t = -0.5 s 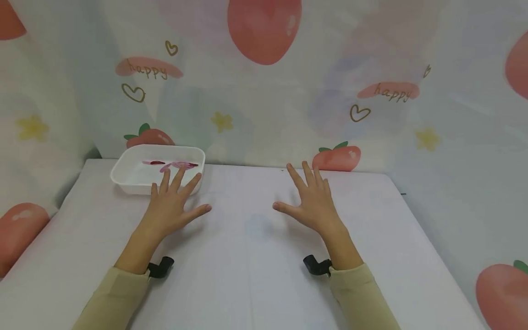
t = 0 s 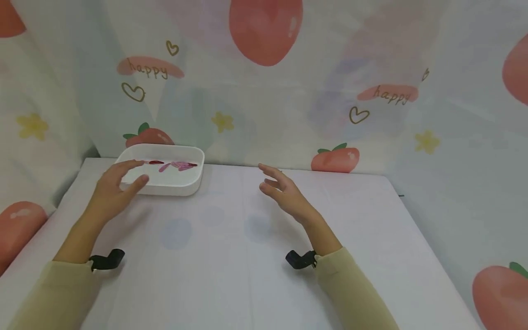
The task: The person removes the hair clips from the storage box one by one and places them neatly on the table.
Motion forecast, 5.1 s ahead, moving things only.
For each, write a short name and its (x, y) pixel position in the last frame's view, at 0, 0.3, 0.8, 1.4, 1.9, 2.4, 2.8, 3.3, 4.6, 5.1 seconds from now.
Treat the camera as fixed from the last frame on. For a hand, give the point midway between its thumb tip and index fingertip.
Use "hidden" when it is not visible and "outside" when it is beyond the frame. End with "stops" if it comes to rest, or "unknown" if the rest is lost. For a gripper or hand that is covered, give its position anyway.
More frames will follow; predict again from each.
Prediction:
white plastic storage box: (160, 170) (160, 170) (160, 170) (157, 169) (158, 169) (162, 172) (165, 176) (171, 180) (195, 188) (204, 191)
bright pink hair clip: (163, 168) (163, 168) (163, 168) (163, 167) (165, 166) (169, 170) (171, 173) (176, 177) (198, 184) (206, 187)
left hand: (156, 170) (123, 161) unknown
right hand: (267, 176) (240, 175) (214, 166) (206, 168) (206, 169) (211, 171) (215, 175) (222, 179) (246, 190) (254, 193)

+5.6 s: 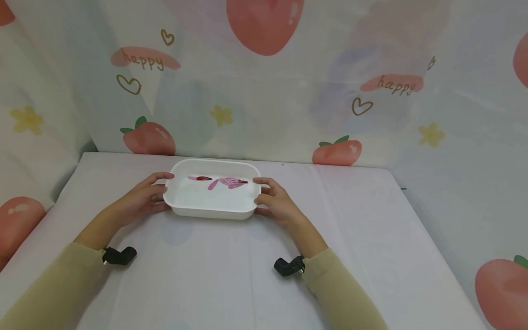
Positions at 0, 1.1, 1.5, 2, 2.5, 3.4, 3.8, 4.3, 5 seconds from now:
white plastic storage box: (212, 189) (237, 198) (247, 203) (256, 206) (263, 204) stops
bright pink hair clip: (213, 184) (234, 194) (243, 198) (250, 200) (257, 199) (257, 200) (256, 205) (258, 212) (258, 201)
left hand: (181, 182) (203, 193) (213, 198) (224, 200) (229, 198) stops
right hand: (264, 191) (290, 200) (300, 204) (309, 206) (313, 200) (267, 182) (263, 190) (264, 198) (265, 202)

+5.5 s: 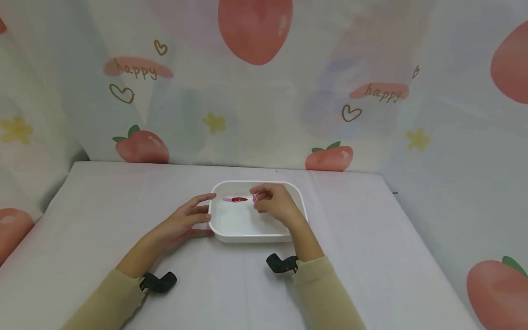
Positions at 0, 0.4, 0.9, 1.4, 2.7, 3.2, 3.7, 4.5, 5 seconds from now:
bright pink hair clip: (256, 199) (283, 188) (306, 186) (311, 191) (308, 203) stops
right hand: (263, 198) (289, 187) (312, 179) (318, 184) (316, 198) (317, 199) (316, 185) (281, 187) (268, 205)

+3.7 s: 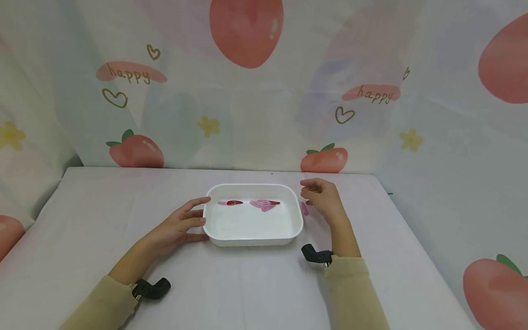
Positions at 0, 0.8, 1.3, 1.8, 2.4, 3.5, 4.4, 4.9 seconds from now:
bright pink hair clip: (268, 208) (268, 208) (264, 215) (259, 222) (257, 218) (265, 203) (283, 190) (293, 189)
right hand: (311, 186) (276, 189) (264, 207) (266, 207) (264, 215) (269, 202) (290, 186) (301, 182)

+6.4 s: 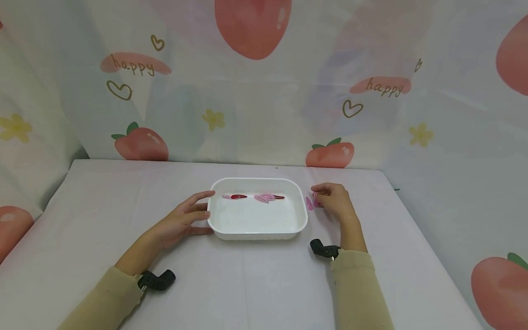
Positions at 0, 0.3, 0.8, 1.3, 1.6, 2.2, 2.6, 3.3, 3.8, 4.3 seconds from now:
right hand: (324, 193) (324, 195) (324, 190) (310, 178) (293, 182) (273, 199) (272, 206) (267, 211) (272, 209) (271, 199)

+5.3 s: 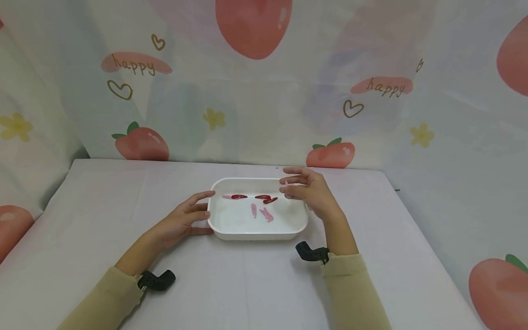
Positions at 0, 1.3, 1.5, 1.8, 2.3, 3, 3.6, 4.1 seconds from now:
pale pink hair clip: (284, 184) (313, 180) (316, 180) (320, 181) (321, 187) (324, 194) (322, 198) (321, 202)
right hand: (293, 179) (320, 174) (323, 174) (327, 176) (329, 181) (332, 189) (329, 195) (325, 179)

